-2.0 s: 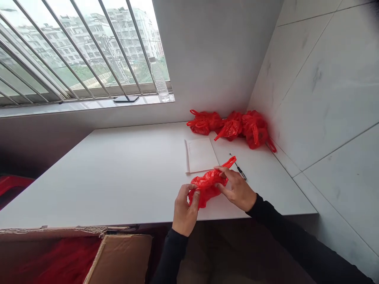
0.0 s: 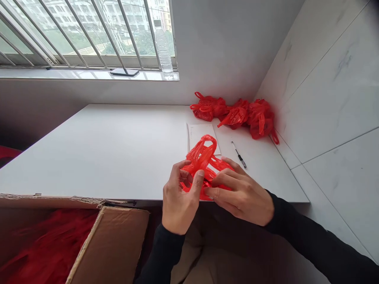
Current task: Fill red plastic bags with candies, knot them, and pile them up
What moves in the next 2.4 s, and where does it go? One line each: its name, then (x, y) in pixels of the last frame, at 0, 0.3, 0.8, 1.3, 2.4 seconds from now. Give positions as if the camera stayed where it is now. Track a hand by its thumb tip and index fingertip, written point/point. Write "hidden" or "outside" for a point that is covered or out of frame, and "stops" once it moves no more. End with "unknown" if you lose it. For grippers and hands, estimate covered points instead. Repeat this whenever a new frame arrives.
red plastic bag: (204, 170) (206, 185) (206, 193) (206, 186) (220, 183)
left hand: (201, 172)/(194, 167) (188, 182)/(185, 177) (178, 191)/(184, 195) (193, 187)/(178, 181) (170, 166)/(184, 183)
right hand: (214, 191)/(206, 196) (214, 193)/(224, 202) (218, 184)/(222, 191) (221, 185)/(215, 180) (288, 156)/(292, 131)

